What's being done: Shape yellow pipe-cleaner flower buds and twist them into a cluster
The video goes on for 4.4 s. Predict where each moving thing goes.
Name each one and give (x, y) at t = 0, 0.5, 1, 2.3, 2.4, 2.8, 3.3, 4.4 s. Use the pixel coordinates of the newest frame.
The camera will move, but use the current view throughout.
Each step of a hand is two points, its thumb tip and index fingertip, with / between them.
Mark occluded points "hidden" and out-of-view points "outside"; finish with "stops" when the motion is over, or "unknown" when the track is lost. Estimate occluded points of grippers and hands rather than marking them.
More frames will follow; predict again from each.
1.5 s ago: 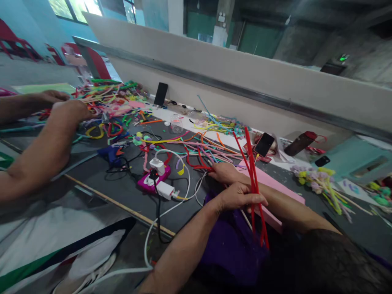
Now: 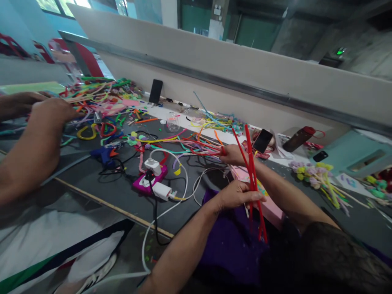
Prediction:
bunch of red pipe cleaners: (253, 184) (252, 183) (248, 180) (250, 174) (254, 174) (304, 178) (270, 175) (277, 186)
left hand: (264, 197)/(266, 202) (265, 196)/(266, 201) (257, 184)/(260, 190) (264, 185)/(265, 186) (271, 188)/(270, 189) (337, 206)/(332, 212) (272, 169)/(279, 176) (280, 180)/(284, 187)

